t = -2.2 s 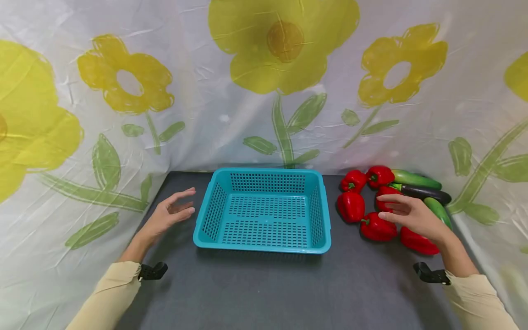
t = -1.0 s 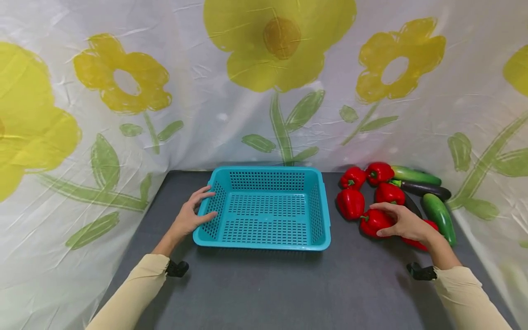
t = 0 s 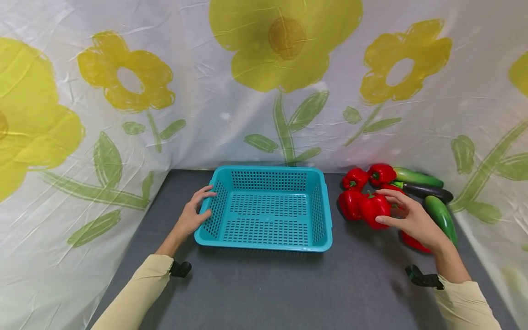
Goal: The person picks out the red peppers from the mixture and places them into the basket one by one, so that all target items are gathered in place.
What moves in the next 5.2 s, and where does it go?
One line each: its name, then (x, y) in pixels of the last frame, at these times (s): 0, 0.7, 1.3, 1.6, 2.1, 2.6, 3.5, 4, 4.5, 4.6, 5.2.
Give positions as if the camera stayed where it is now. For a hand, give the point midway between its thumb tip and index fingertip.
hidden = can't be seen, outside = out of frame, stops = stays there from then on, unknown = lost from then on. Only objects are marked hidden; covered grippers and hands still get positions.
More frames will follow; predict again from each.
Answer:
red bell pepper: (375, 211) (356, 198) (335, 195) (327, 194) (301, 186) (283, 180) (253, 189) (246, 195) (243, 201) stops
right hand: (368, 205) (352, 192) (333, 188) (324, 187) (299, 179) (280, 172) (251, 182) (244, 188) stops

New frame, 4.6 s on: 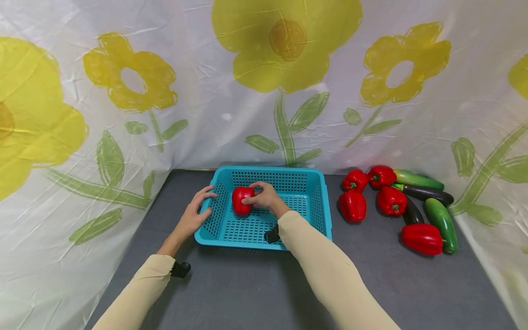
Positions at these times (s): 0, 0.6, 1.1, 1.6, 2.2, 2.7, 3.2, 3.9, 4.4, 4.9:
right hand: (240, 193) (243, 190) (248, 184) (268, 176) (289, 181) (312, 186) (333, 191) (358, 200) (365, 201) (359, 201)

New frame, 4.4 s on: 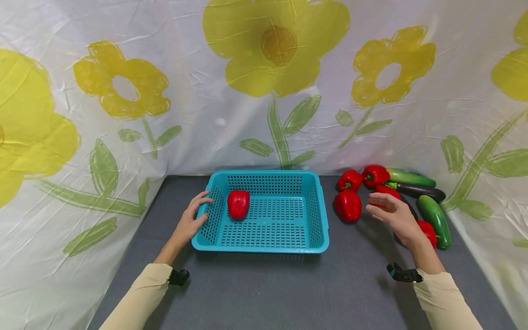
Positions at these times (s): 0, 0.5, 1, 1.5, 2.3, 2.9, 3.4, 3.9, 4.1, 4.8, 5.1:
red bell pepper: (347, 206) (347, 206) (347, 206) (347, 205) (347, 207) (347, 206) (346, 190) (334, 174) (324, 172) (296, 172) (280, 175)
right hand: (360, 201) (354, 201) (347, 198) (346, 197) (341, 198) (341, 198) (343, 183) (332, 168) (322, 166) (293, 165) (277, 169)

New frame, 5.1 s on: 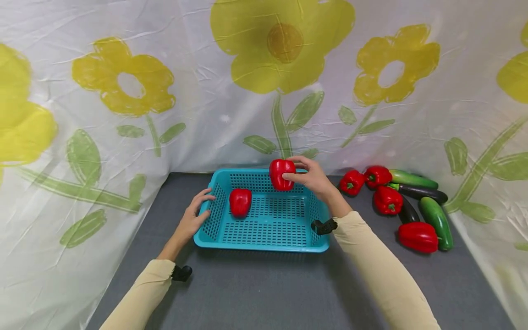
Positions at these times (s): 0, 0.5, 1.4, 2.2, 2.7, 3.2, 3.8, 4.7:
red bell pepper: (282, 174) (267, 183) (265, 198) stops
right hand: (280, 168) (263, 177) (260, 191) (258, 193) (266, 189) (277, 182) (292, 176) (331, 175)

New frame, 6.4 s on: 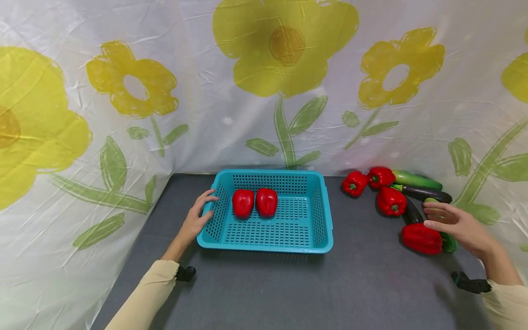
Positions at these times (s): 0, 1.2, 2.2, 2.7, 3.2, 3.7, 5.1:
red bell pepper: (422, 238) (422, 239) (413, 224) (402, 216) (385, 203) (369, 195) (317, 191)
right hand: (415, 212) (410, 230) (403, 214) (390, 208) (377, 197) (362, 189) (313, 186)

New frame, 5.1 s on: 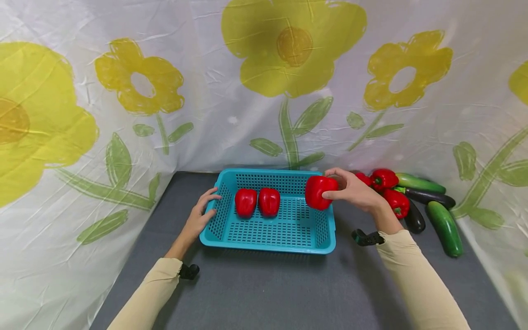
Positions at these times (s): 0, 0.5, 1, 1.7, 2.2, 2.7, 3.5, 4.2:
red bell pepper: (321, 192) (307, 189) (296, 188) (291, 193) (292, 198) (292, 200) stops
right hand: (316, 186) (301, 181) (290, 180) (286, 184) (285, 188) (284, 191) (283, 193) (285, 188)

